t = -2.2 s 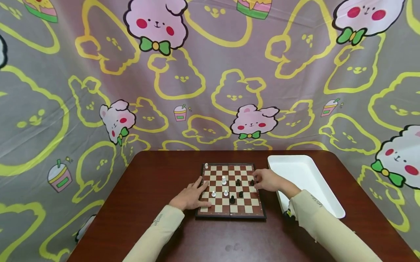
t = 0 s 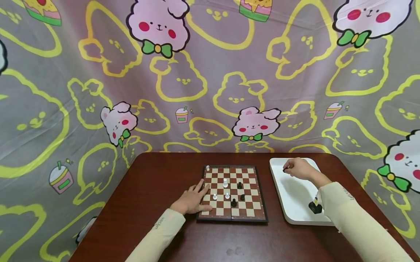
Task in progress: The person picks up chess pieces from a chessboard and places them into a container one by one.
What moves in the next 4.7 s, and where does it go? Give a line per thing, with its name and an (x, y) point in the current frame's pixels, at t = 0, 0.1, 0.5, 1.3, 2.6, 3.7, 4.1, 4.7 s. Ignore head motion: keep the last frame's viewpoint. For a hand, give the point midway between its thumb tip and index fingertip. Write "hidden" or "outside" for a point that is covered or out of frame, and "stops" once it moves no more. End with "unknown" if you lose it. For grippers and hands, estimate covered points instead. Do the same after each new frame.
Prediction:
small black chess pawn: (285, 169) (287, 170) (293, 173) (290, 178) stops
right hand: (284, 172) (286, 172) (292, 175) (288, 175) (258, 182) (236, 188) (238, 188) (244, 183)

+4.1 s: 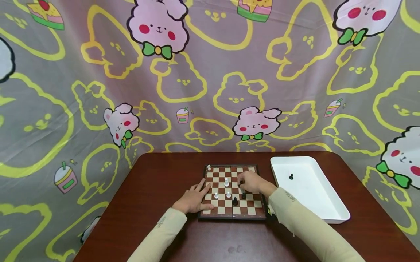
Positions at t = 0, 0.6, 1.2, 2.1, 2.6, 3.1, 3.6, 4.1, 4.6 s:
black chess piece: (241, 183) (247, 179) (263, 176) (284, 177) (287, 178) (292, 181) (294, 180) (279, 181) (279, 181)
right hand: (239, 187) (245, 182) (262, 177) (282, 178) (285, 181) (291, 183) (293, 182) (291, 182) (269, 183)

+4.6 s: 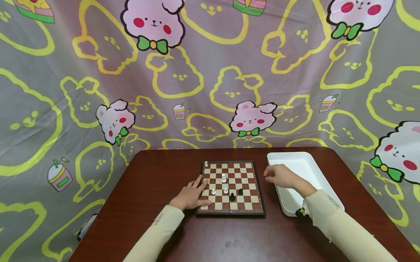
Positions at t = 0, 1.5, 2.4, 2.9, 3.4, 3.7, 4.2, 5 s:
slim black chess piece: (240, 191) (240, 191) (240, 190) (248, 183) (258, 171) (267, 166) (285, 164) (299, 169)
right hand: (265, 178) (239, 196) (239, 192) (245, 184) (256, 172) (265, 169) (284, 167) (297, 171)

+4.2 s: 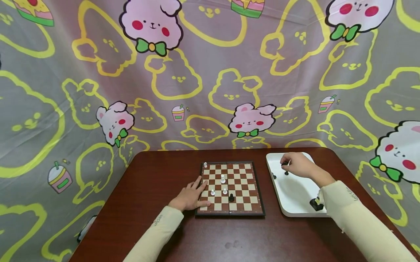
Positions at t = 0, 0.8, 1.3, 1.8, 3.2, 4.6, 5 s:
slim black chess piece: (284, 164) (298, 169) (294, 185) stops
tall black chess piece: (231, 198) (231, 198) (231, 198) (231, 198) (232, 197) (233, 195) (242, 188)
right hand: (282, 167) (296, 171) (296, 171) (277, 174) (233, 199) (231, 197) (240, 190)

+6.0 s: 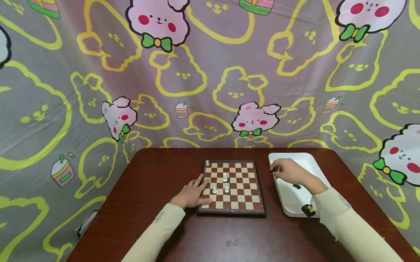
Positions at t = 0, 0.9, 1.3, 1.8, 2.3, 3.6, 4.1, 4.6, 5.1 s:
tall black chess piece: (274, 170) (292, 169) (299, 170) (305, 172) (317, 184) stops
right hand: (272, 173) (291, 171) (297, 172) (303, 174) (305, 174) (263, 173) (241, 180) (227, 186) (224, 190)

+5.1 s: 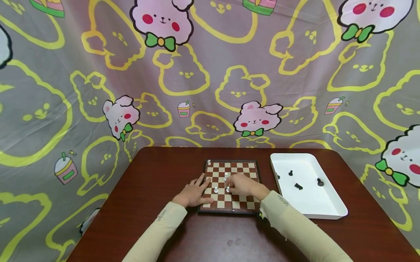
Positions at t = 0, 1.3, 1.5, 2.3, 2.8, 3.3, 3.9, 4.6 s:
white chess piece: (228, 188) (239, 180) (244, 178) (265, 170) (279, 169) (291, 170) (297, 172) (284, 177)
right hand: (226, 190) (237, 182) (242, 180) (265, 171) (279, 170) (289, 172) (295, 174) (297, 175)

